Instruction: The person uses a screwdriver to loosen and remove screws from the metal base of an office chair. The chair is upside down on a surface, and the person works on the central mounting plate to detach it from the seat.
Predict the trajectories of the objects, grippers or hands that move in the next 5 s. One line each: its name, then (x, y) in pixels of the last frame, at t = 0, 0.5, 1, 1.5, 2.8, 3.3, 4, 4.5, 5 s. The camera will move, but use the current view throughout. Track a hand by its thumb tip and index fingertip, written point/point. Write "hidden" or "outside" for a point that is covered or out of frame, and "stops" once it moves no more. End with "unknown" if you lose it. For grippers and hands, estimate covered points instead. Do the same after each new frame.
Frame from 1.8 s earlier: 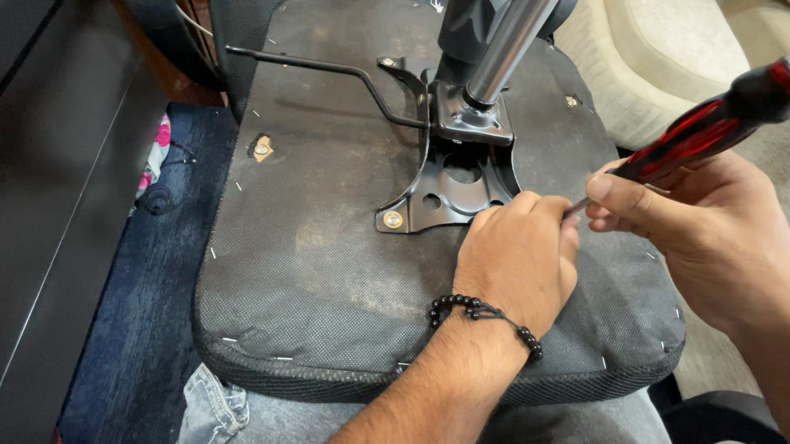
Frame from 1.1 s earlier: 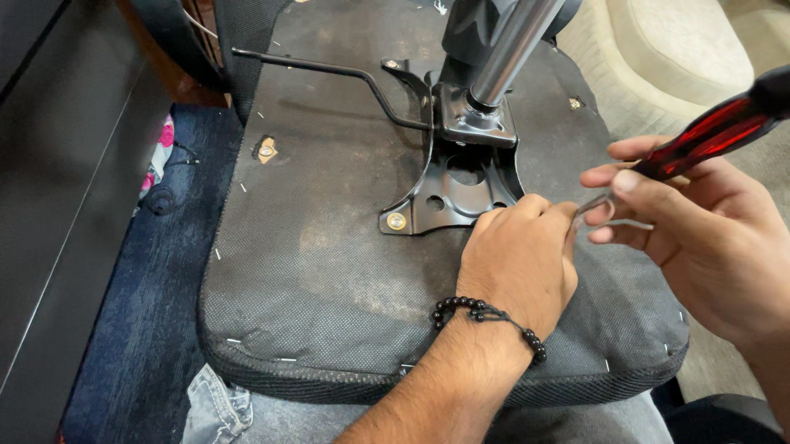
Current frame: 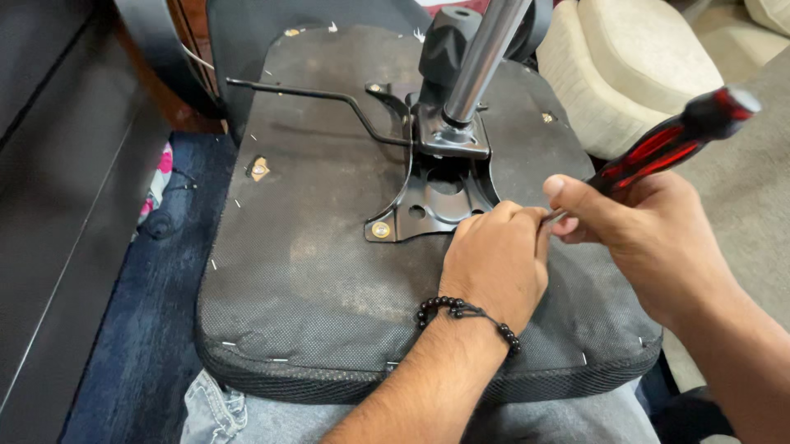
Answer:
red and black screwdriver: (642, 158) (642, 177) (667, 214) (524, 253) (517, 252) (496, 276) (506, 311) (470, 322) (461, 288)
left hand: (546, 228)/(544, 224) (548, 236)/(544, 229) (535, 224)/(542, 199) (452, 236)/(424, 203) (438, 238)/(432, 217) (439, 220)/(430, 214) (445, 235)/(417, 231) (433, 221)/(419, 218) (436, 222)/(410, 215)
right hand: (560, 191)/(566, 197) (559, 210)/(573, 207) (617, 195)/(592, 189) (506, 279)/(510, 245) (559, 244)/(560, 290) (486, 293)/(502, 278) (527, 288)/(518, 338) (487, 291)/(445, 353) (482, 277)/(470, 289)

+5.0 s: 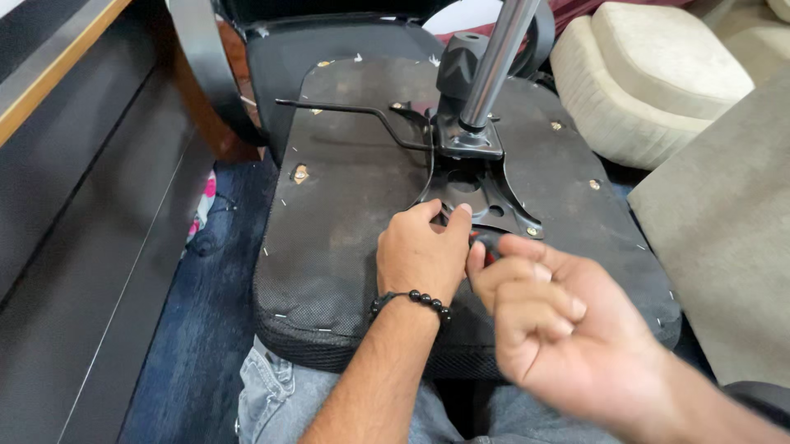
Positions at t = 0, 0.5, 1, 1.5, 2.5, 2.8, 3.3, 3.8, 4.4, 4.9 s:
red and black screwdriver: (489, 252) (504, 272) (500, 278) (498, 251) (508, 285) (501, 262) (514, 246) (506, 275) (507, 256) (497, 253)
left hand: (465, 207)/(441, 206) (464, 203)/(434, 198) (460, 202)/(440, 203) (460, 199)/(446, 223) (460, 204)/(446, 230) (450, 202)/(438, 227) (454, 197)/(458, 238) (451, 203)/(443, 231) (453, 189)/(447, 223) (452, 197)/(460, 237)
right hand: (507, 244)/(496, 249) (499, 236)/(481, 257) (493, 254)/(481, 273) (509, 236)/(490, 253) (480, 253)/(488, 295) (473, 272)/(505, 298) (521, 226)/(490, 227) (489, 267)/(496, 304) (521, 234)/(489, 255) (488, 248)/(509, 280)

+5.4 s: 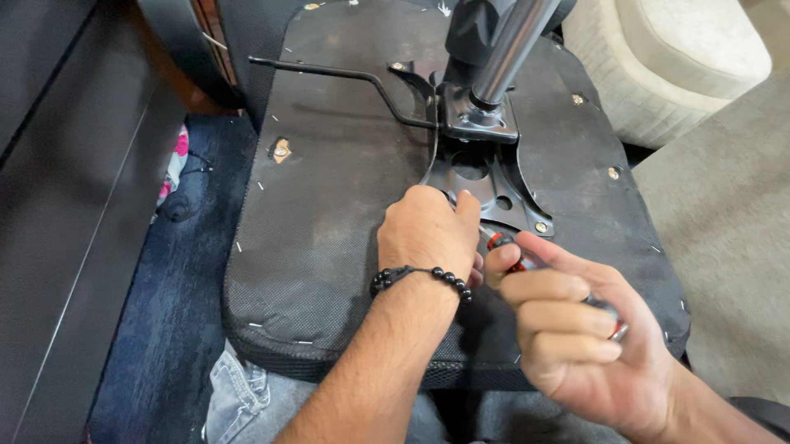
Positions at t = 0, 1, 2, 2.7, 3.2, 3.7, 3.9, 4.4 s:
red and black screwdriver: (525, 264) (524, 273) (529, 290) (542, 259) (539, 291) (536, 286) (536, 268) (534, 292)
left hand: (464, 195)/(465, 241) (466, 195)/(447, 228) (460, 194)/(453, 232) (463, 194)/(463, 240) (467, 200)/(460, 243) (468, 199)/(468, 246) (471, 197)/(462, 238) (473, 204)/(467, 251)
right hand: (532, 237)/(529, 251) (517, 240)/(496, 269) (512, 244)/(500, 286) (552, 233)/(509, 248) (514, 266)/(533, 296) (521, 241)/(518, 294) (538, 242)/(511, 269) (515, 251)/(515, 308)

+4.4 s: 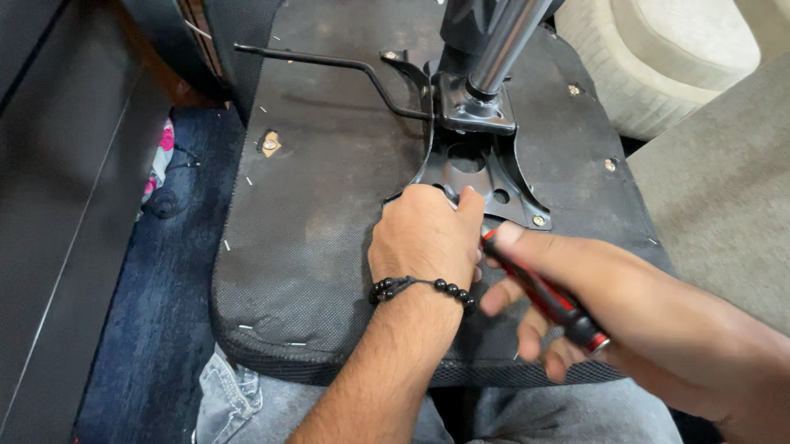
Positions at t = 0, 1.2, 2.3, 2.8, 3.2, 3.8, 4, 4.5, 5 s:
red and black screwdriver: (533, 285) (519, 259) (517, 257) (536, 257) (525, 283) (531, 268) (543, 258) (541, 259) (546, 249)
left hand: (471, 194)/(464, 243) (469, 243)/(461, 191) (459, 216)/(460, 193) (459, 212)/(463, 193) (460, 216)/(461, 196) (456, 212)/(458, 188) (462, 213)/(460, 189) (469, 218)/(464, 194) (473, 217)/(468, 194)
right hand: (515, 243)/(513, 301) (495, 275)/(526, 295) (508, 266)/(534, 290) (537, 222)/(503, 263) (515, 243)/(522, 282) (538, 244)/(493, 278) (558, 233)/(514, 249) (510, 275)/(526, 265) (557, 227)/(518, 236)

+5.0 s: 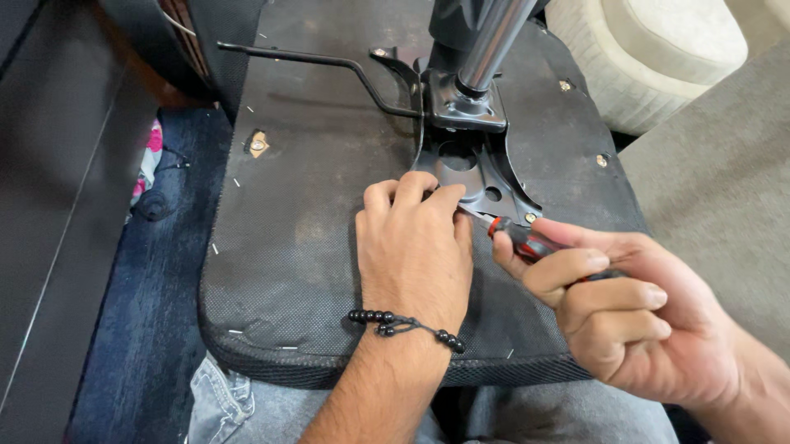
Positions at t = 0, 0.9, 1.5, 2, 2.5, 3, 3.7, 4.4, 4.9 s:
red and black screwdriver: (538, 248) (524, 259) (517, 255) (528, 264) (535, 256) (521, 250) (532, 247) (512, 259) (539, 263)
right hand: (549, 226)/(510, 235) (526, 240)/(510, 280) (498, 263)/(515, 246) (534, 243)/(504, 270) (539, 222)/(536, 259) (519, 259)/(533, 287) (539, 235)/(532, 233) (485, 276)/(498, 254) (547, 234)/(535, 260)

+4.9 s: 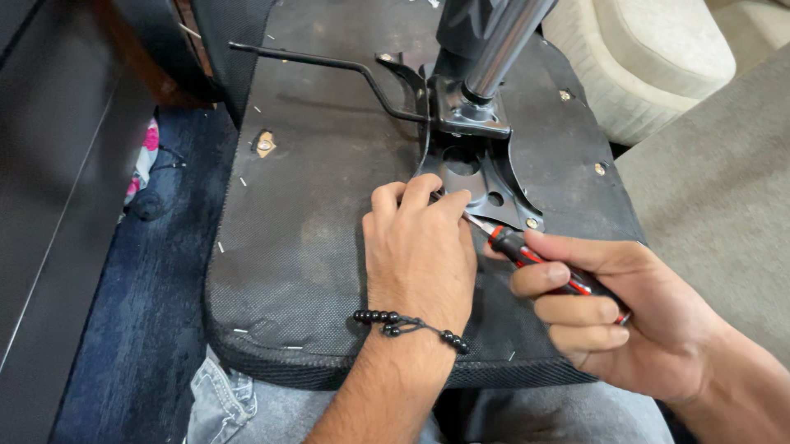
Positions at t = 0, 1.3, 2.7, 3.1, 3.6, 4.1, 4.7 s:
red and black screwdriver: (543, 266) (534, 273) (516, 259) (537, 266) (521, 274) (533, 273) (545, 264)
right hand: (551, 238)/(540, 263) (522, 233)/(515, 261) (509, 254)/(516, 265) (524, 235)/(500, 274) (526, 297)/(519, 295) (537, 259)/(501, 271) (541, 301)/(537, 243)

